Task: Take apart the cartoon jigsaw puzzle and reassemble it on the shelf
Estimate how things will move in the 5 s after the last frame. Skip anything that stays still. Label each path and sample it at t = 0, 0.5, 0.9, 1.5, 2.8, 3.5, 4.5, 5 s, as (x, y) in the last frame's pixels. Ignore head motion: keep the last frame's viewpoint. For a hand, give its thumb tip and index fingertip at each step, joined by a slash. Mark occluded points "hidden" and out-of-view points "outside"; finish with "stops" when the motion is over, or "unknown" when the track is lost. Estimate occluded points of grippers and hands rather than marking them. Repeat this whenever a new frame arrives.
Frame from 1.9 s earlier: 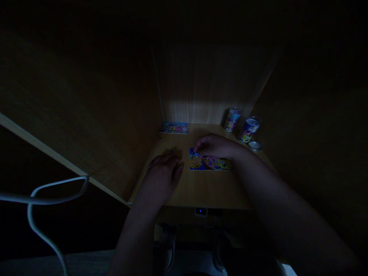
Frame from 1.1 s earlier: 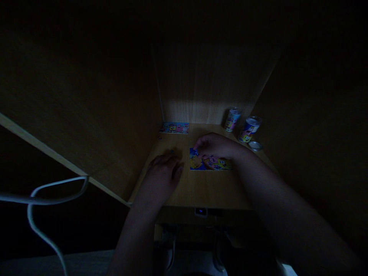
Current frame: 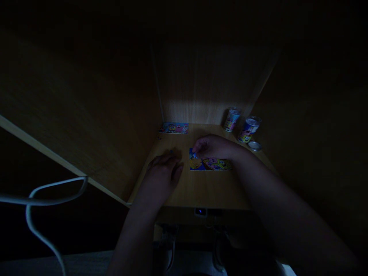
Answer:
small blue jigsaw piece: (194, 155) (196, 155) (198, 154) hidden (199, 154) (202, 155) (201, 157) hidden
right hand: (199, 157)/(194, 154) (198, 156)/(195, 155) (198, 156)/(198, 153) (199, 150)/(197, 150) (200, 153)/(198, 153) (202, 157)/(209, 158) (202, 159)/(204, 160) (202, 151)/(204, 152)

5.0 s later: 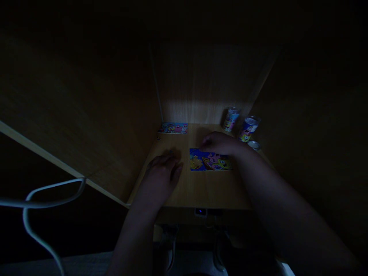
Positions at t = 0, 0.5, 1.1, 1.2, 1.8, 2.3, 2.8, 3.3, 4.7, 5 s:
left hand: (181, 166)/(182, 162) (174, 163)/(176, 156) (164, 166)/(170, 157) (166, 164)/(170, 158) (177, 165)/(179, 152) (174, 163)/(171, 148) (167, 163)/(169, 165) (167, 163)/(166, 161) (191, 176)/(196, 170) (192, 178)/(196, 172)
right hand: (202, 151)/(203, 152) (201, 149)/(201, 148) (201, 141)/(201, 143) (201, 141)/(201, 142) (199, 142)/(199, 143) (198, 143)/(199, 144) (198, 143)/(198, 145) (198, 144)/(198, 146) (198, 157)/(196, 157) (196, 159)/(195, 158)

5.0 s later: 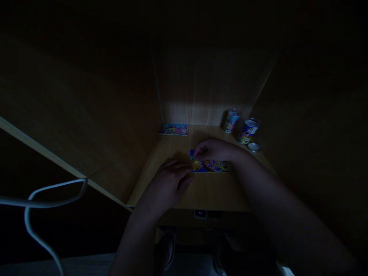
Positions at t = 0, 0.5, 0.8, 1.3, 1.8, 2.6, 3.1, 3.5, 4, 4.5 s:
small multicolored jigsaw piece: (159, 140) (159, 140) (159, 140) (159, 140) (159, 140) (159, 140) (160, 142) (161, 144) (176, 146) (198, 156)
left hand: (192, 179)/(196, 173) (192, 178)/(196, 173) (192, 178)/(197, 173) (192, 178)/(196, 173) (191, 178)/(197, 173) (191, 178)/(196, 174) (186, 173)/(189, 163) (178, 171)/(187, 166) (175, 167)/(177, 169) (177, 167)/(180, 167)
right hand: (196, 160)/(195, 160) (197, 158)/(196, 157) (197, 162)/(196, 159) (196, 160)/(195, 158) (197, 160)/(195, 160) (193, 151)/(192, 152) unknown

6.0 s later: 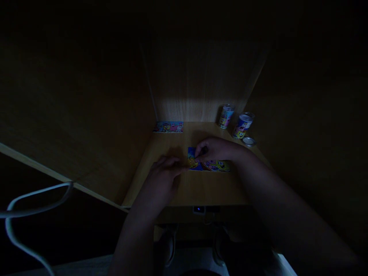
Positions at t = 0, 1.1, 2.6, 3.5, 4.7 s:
small yellow jigsaw piece: hidden hidden (177, 163) (185, 164) (192, 161)
left hand: (175, 174)/(190, 169) (179, 173)/(191, 170) (174, 166)/(173, 166) (181, 169)/(183, 156) (190, 173)/(195, 174)
right hand: (195, 162)/(196, 160) (197, 164)/(198, 161) (193, 156)/(193, 154) (188, 167)/(186, 162) (194, 162)/(194, 161)

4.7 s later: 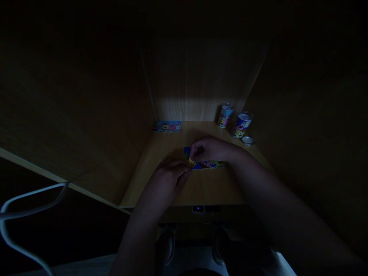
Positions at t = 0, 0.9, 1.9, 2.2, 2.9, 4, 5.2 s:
dark blue cartoon jigsaw puzzle: (205, 162) (205, 162) (205, 138) (204, 134) (206, 129) (169, 127) (168, 126)
light blue cartoon jigsaw puzzle: (167, 126) (167, 126) (167, 126) (167, 126) (168, 144) (198, 155) (196, 144)
left hand: (189, 173)/(194, 173) (189, 173)/(194, 174) (185, 166)/(181, 158) (182, 150)/(181, 142) (176, 150)/(174, 146) (177, 130)/(170, 129) (188, 140)/(184, 139)
right hand: (193, 162)/(193, 161) (192, 164)/(193, 163) (195, 147)/(192, 143) (195, 144)/(193, 138) (198, 139)/(198, 133) (194, 146)/(192, 137) (199, 154)/(201, 137)

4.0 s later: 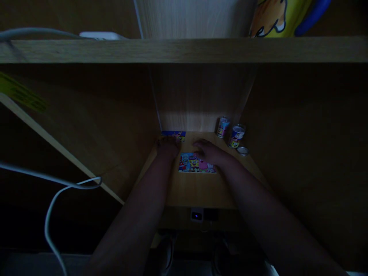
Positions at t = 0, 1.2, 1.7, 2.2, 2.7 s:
light blue cartoon jigsaw puzzle: (197, 163) (195, 152) (195, 153) (195, 152) (199, 145)
left hand: (180, 140)/(173, 138) (188, 149)/(185, 147) (190, 146)/(185, 147) (189, 146)/(186, 145) (192, 151)/(193, 149)
right hand: (194, 154)/(192, 146) (198, 161)/(201, 146) (198, 162)/(200, 147) (196, 159)/(198, 150) (205, 148)/(207, 144)

